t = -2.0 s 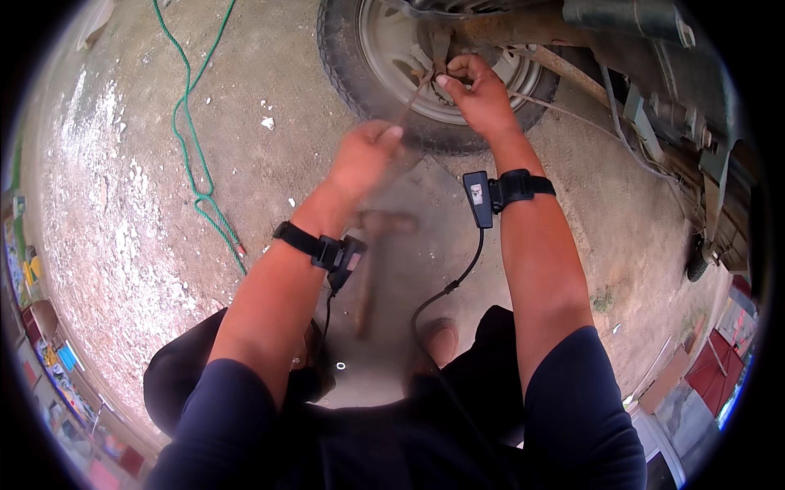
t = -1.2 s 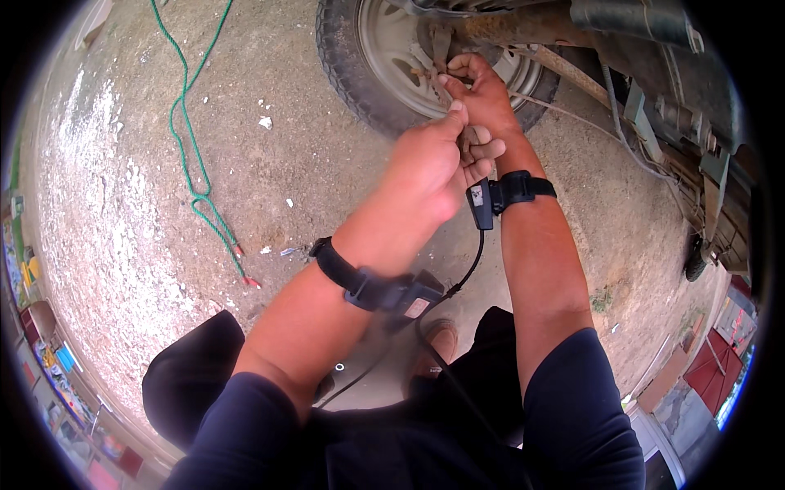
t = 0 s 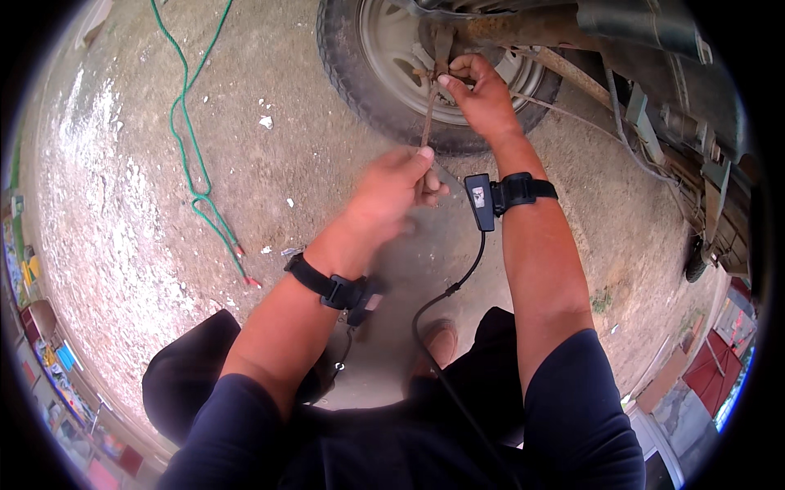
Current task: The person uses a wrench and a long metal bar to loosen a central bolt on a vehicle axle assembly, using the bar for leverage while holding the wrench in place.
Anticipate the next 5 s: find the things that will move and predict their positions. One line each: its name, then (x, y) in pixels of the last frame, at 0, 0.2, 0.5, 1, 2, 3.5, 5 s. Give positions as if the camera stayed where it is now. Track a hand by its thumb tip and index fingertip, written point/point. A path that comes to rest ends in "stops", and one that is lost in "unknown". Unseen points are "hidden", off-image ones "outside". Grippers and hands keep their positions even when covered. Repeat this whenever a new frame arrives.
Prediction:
rusty open-ended wrench: (428, 122) (442, 115) (450, 100) (444, 90) (417, 110) (430, 115) (438, 107)
left hand: (432, 151)/(434, 162) (455, 128)/(462, 140) (467, 107)/(478, 120) (470, 88)/(485, 99) (412, 136)/(412, 139) (437, 139)/(439, 148) (447, 122)/(456, 136)

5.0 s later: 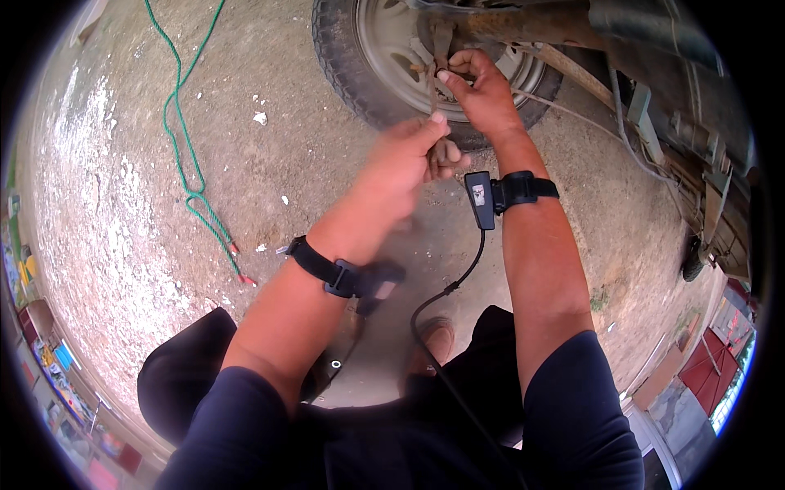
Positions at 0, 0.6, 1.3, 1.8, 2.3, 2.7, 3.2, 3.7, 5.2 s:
rusty open-ended wrench: (434, 103) (429, 129) (444, 97) (407, 107) (438, 119) (444, 99) (412, 106) (431, 132) (412, 120)
left hand: (443, 119)/(452, 132) (436, 155)/(441, 166) (457, 104)/(475, 110) (402, 132)/(407, 141) (447, 134)/(458, 146) (459, 106)/(474, 116) (408, 134)/(413, 142) (430, 158)/(431, 168) (406, 148)/(409, 155)

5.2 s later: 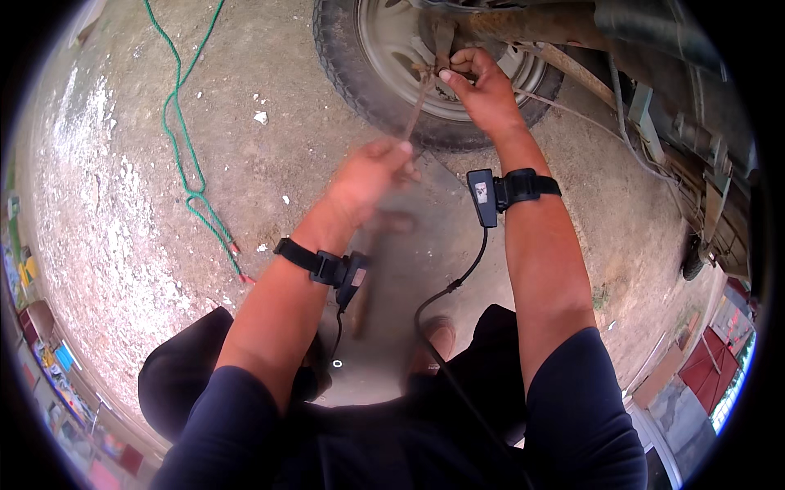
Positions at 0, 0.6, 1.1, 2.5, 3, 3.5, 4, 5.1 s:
rusty open-ended wrench: (413, 120) (400, 141) (392, 146) (397, 154) (396, 149) (371, 102) (402, 40) (412, 39)
left hand: (407, 148)/(410, 155) (401, 171)/(405, 179) (392, 176)/(396, 187) (397, 183)/(400, 196) (396, 177)/(400, 188) (392, 131)/(397, 124) (417, 56)/(404, 68) (435, 59)/(431, 68)
right hand: (443, 75)/(453, 61) (431, 82)/(458, 55) (430, 76)/(498, 37) (428, 74)/(490, 32) (437, 75)/(486, 33) (441, 78)/(489, 34) (439, 80)/(489, 38) (437, 81)/(482, 39)

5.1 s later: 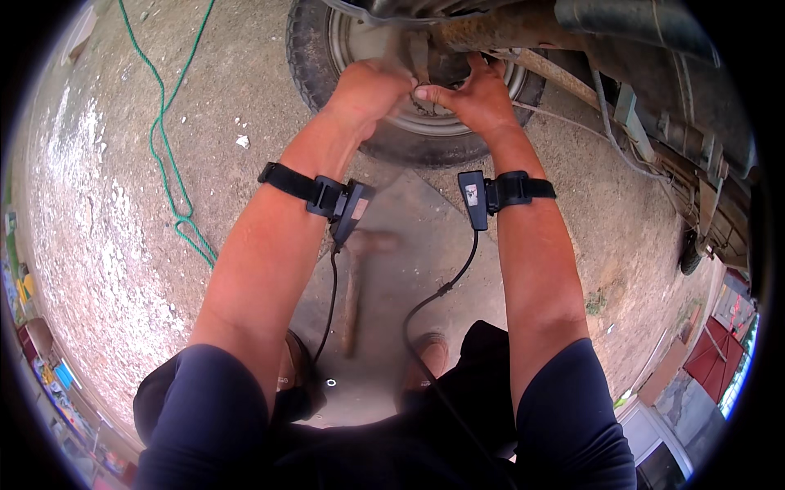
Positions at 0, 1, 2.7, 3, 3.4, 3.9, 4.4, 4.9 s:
left hand: (414, 74)/(410, 83) (400, 72)/(397, 87) (414, 79)/(411, 89) (397, 74)/(394, 95) (402, 75)/(398, 92) (405, 71)/(403, 83) (407, 81)/(401, 89) (407, 79)/(403, 86)

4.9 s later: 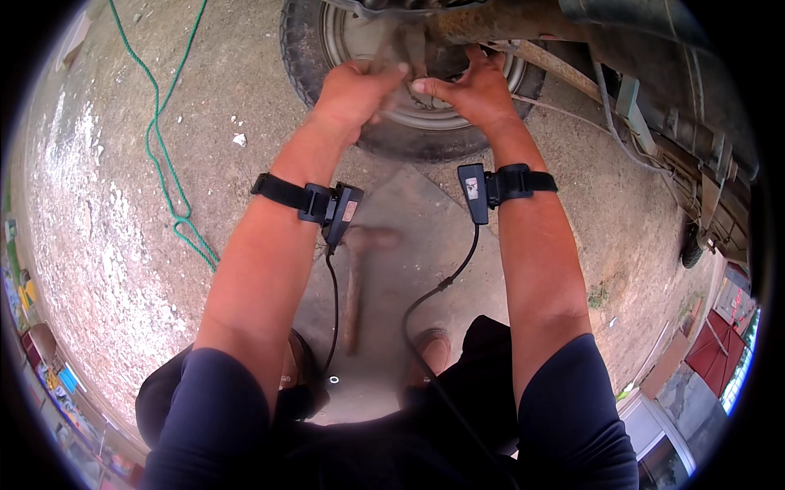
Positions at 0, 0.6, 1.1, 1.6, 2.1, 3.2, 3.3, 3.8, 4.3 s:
rusty open-ended wrench: (381, 53) (383, 52) (382, 53) (386, 55) (383, 53) (386, 58) (378, 62) (309, 123) (296, 142)
left hand: (403, 73)/(399, 80) (404, 67)/(400, 83) (404, 69)/(398, 85) (407, 72)/(400, 88) (403, 71)/(398, 85) (403, 71)/(397, 89) (394, 72)/(390, 91) (326, 135)/(334, 147) (312, 151)/(320, 159)
right hand: (418, 91)/(464, 40) (415, 91)/(464, 42) (417, 90)/(464, 42) (416, 91)/(464, 43) (415, 90)/(461, 44) (417, 91)/(463, 41) (418, 91)/(463, 39) (421, 90)/(462, 48) (431, 88)/(439, 71)

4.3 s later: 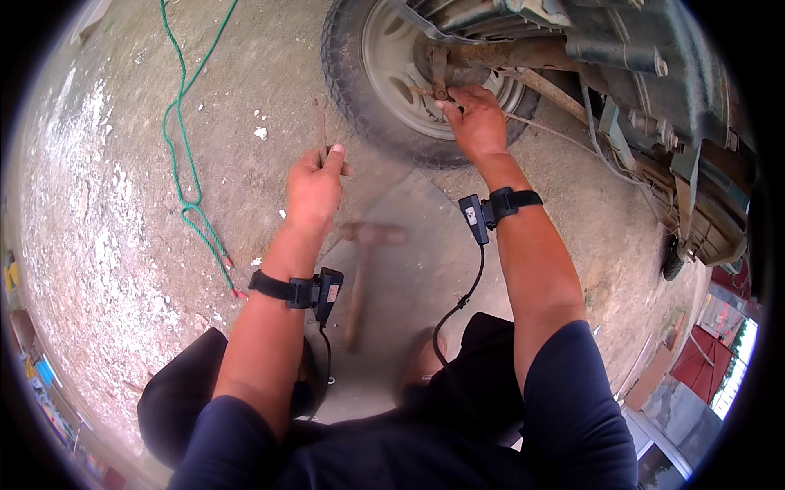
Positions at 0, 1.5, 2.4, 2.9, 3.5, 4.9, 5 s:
rusty open-ended wrench: (323, 137) (318, 152) (311, 153) (322, 149) (311, 157) (313, 153) (315, 150)
left hand: (338, 146)/(342, 156) (334, 163)/(339, 172) (329, 163)/(333, 173) (338, 160)/(341, 170) (327, 167)/(332, 178) (331, 164)/(336, 174) (334, 161)/(339, 170)
right hand: (444, 103)/(452, 89) (458, 102)/(464, 90) (431, 95)/(494, 66) (432, 99)/(477, 65) (464, 105)/(477, 99) (473, 111)/(483, 98) (471, 114)/(481, 97)

